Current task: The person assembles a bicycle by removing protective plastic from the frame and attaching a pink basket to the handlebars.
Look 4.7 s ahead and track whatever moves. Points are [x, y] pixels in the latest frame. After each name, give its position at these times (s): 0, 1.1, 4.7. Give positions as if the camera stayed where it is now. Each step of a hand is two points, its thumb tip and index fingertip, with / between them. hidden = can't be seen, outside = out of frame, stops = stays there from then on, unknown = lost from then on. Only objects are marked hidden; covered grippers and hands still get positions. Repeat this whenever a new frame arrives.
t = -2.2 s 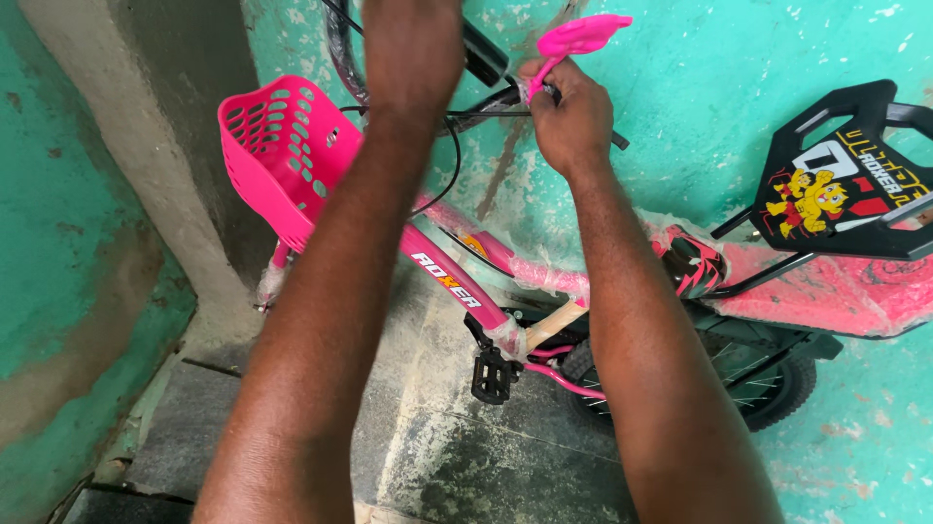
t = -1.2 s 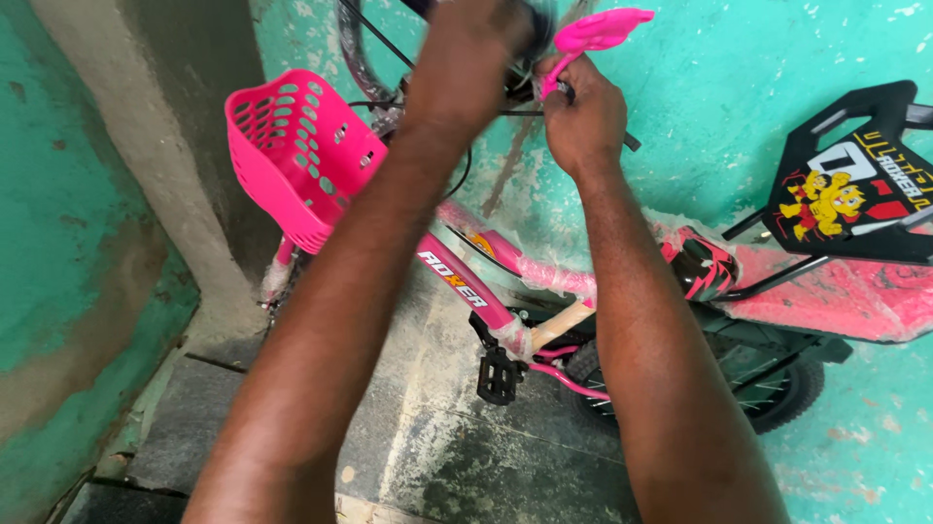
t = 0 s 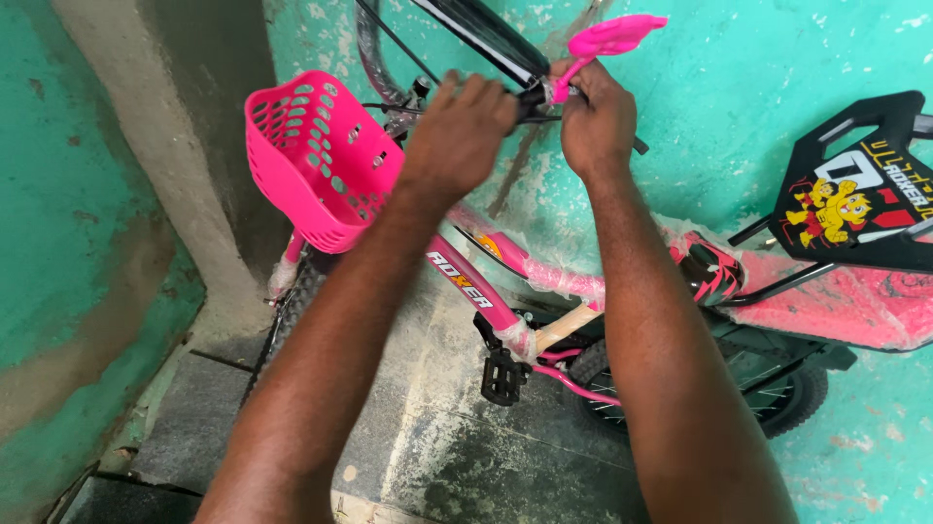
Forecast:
dark navy cloth: [528, 99] [430, 54] hidden
pink children's bicycle: [542, 284] [510, 271] [527, 269]
left hand: [496, 124]/[499, 103] [422, 103]/[426, 71] unknown
right hand: [577, 97]/[559, 69] [455, 121]/[458, 117] [349, 78]/[377, 85]

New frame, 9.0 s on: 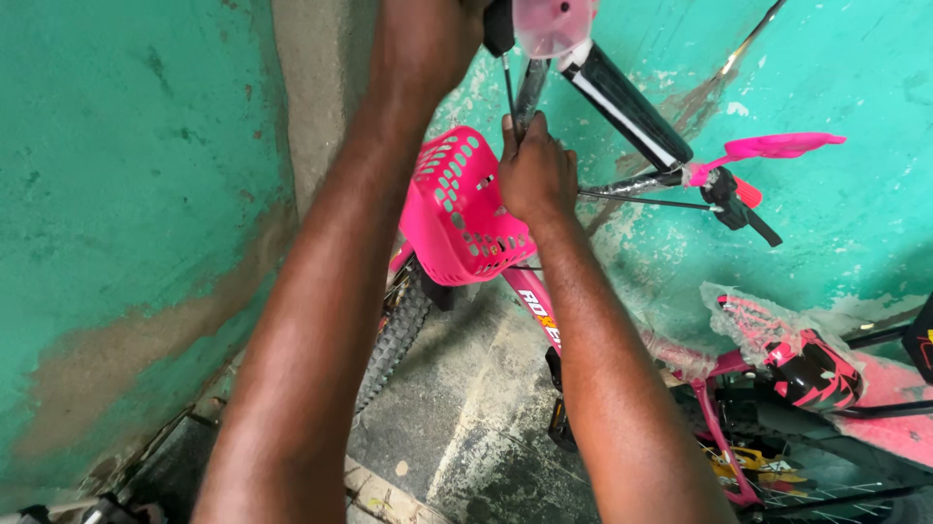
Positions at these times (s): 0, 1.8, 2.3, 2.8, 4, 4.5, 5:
right hand: [507, 123]/[524, 134] [501, 136]/[519, 146] [501, 138]/[519, 146] [502, 138]/[521, 145] [497, 156]/[517, 153] [503, 151]/[525, 151] [506, 149]/[521, 154]

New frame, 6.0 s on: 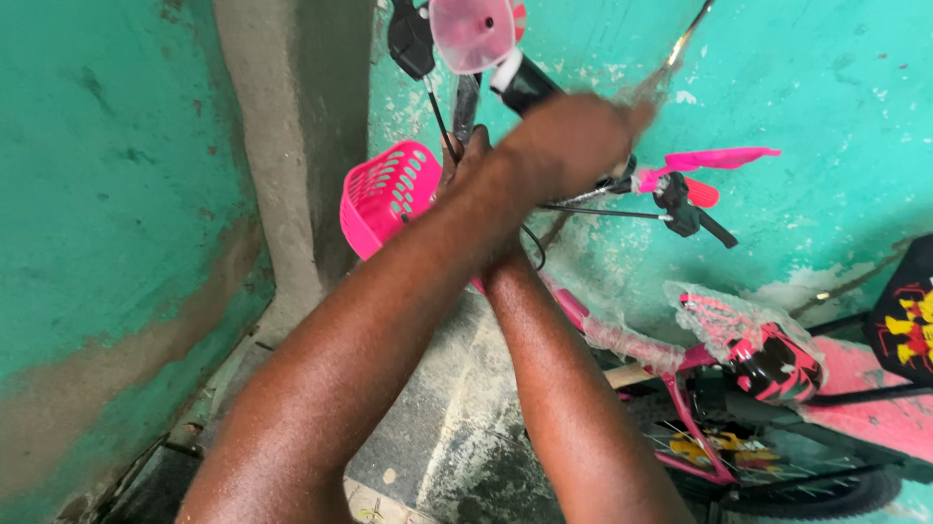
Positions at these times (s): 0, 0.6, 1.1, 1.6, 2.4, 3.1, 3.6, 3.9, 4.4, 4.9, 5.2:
dark navy cloth: [528, 96] [514, 102] [503, 108] [379, 115] [457, 104] [479, 151] [465, 153] [470, 152] [496, 154] [453, 96] [455, 133]
pink children's bicycle: [601, 335] [598, 328] [601, 330] [600, 331] [604, 333] [615, 344] [607, 335] [603, 335] [596, 333] [617, 338] [553, 315]
left hand: [612, 151]/[624, 120] [579, 144]/[606, 119] [477, 108]/[484, 70] [385, 106]/[378, 96] [442, 81]/[456, 92] [469, 167]/[476, 131] [427, 81]/[477, 102] [439, 88]/[480, 107] [442, 80]/[460, 122] [448, 93]/[476, 98] [439, 93]/[475, 107]
right hand: [439, 163]/[462, 140] [444, 157]/[466, 144] [442, 168]/[459, 149] [444, 144]/[468, 144] [436, 182]/[464, 142] [501, 120]/[472, 130] [490, 121]/[469, 133] [494, 120]/[480, 131] [529, 133]/[535, 129] [444, 90]/[463, 72] [453, 126]/[458, 114]

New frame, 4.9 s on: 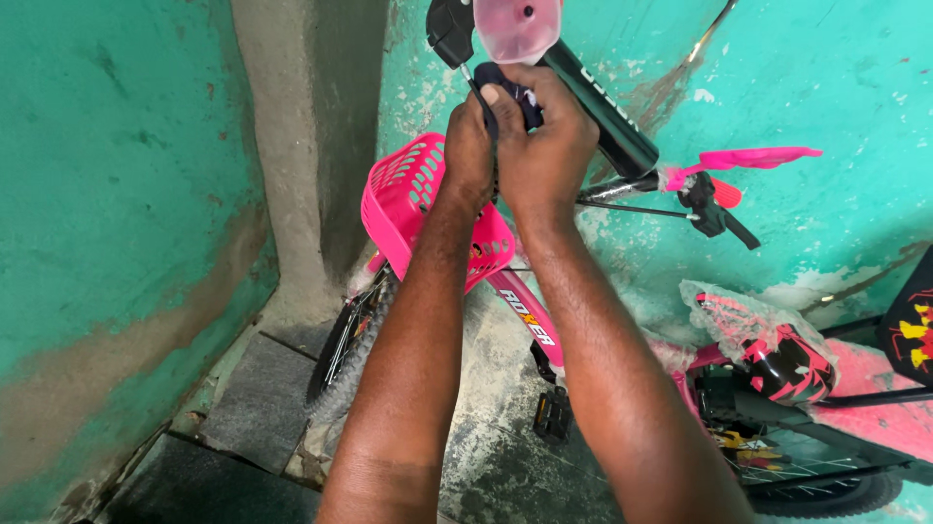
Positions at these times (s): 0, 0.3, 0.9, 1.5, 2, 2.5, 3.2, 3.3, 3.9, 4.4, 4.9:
dark navy cloth: [504, 93] [499, 130] [520, 132] [534, 153] [530, 152] [541, 146] [575, 170] [557, 189] [546, 181] [523, 105] [503, 109]
pink children's bicycle: [644, 341] [578, 316] [581, 316] [607, 318] [605, 320] [604, 320] [608, 321] [610, 323] [618, 323] [616, 326] [594, 327]
left hand: [488, 89]/[514, 96] [477, 89]/[511, 105] [474, 86]/[505, 88] [463, 82]/[502, 133] [471, 84]/[506, 136] [473, 88]/[508, 136] [476, 90]/[508, 136] [474, 89]/[508, 136] [475, 88]/[506, 138] [485, 94]/[517, 113] [490, 99]/[514, 125]
right hand: [496, 87]/[517, 70] [497, 123]/[503, 111] [516, 139]/[526, 124] [556, 162]/[554, 160] [541, 153]/[532, 142] [534, 145]/[540, 130] [588, 186]/[571, 168] [585, 202]/[564, 188] [541, 195]/[552, 176] [508, 116]/[530, 75] [508, 135]/[517, 107]

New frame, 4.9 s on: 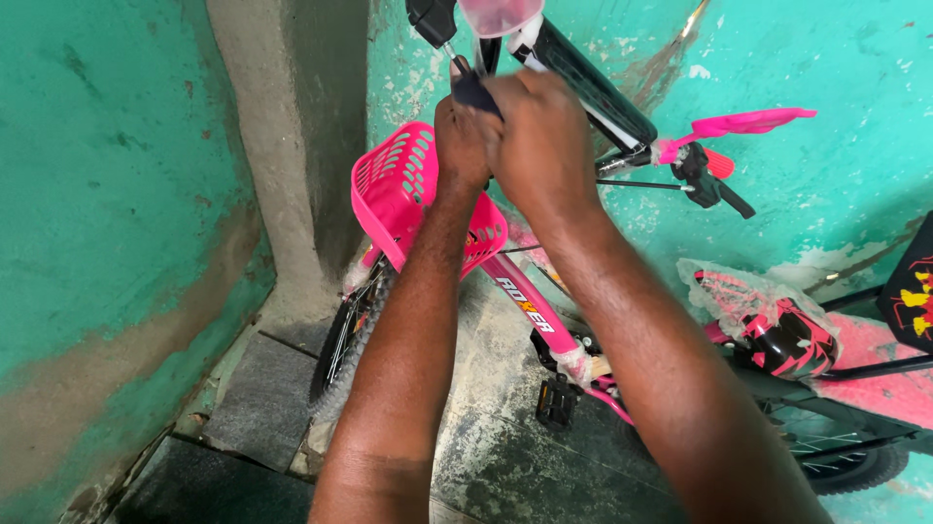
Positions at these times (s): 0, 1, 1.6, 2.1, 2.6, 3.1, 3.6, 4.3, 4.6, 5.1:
dark navy cloth: [475, 93] [500, 116] [512, 160] [546, 235] [545, 242] [553, 232] [551, 247] [536, 270] [502, 268] [497, 259]
pink children's bicycle: [583, 313] [591, 307] [586, 319] [618, 312] [621, 318] [638, 323] [630, 324] [620, 307] [615, 307] [608, 307]
left hand: [464, 85]/[492, 112] [453, 71]/[498, 107] [477, 69]/[494, 105] [493, 71]/[488, 82] [500, 70]/[498, 89] [525, 97]/[497, 87] [542, 277]/[538, 242] [522, 282]/[529, 255] [487, 282]/[493, 248] [503, 273]/[487, 247]
right hand: [483, 121]/[490, 90] [510, 130]/[507, 94] [526, 180]/[530, 143] [553, 245]/[563, 220] [553, 244]/[555, 230] [559, 233]/[556, 223] [551, 256]/[548, 245] [521, 306]/[539, 261] [496, 299]/[514, 258] [505, 275]/[504, 253]

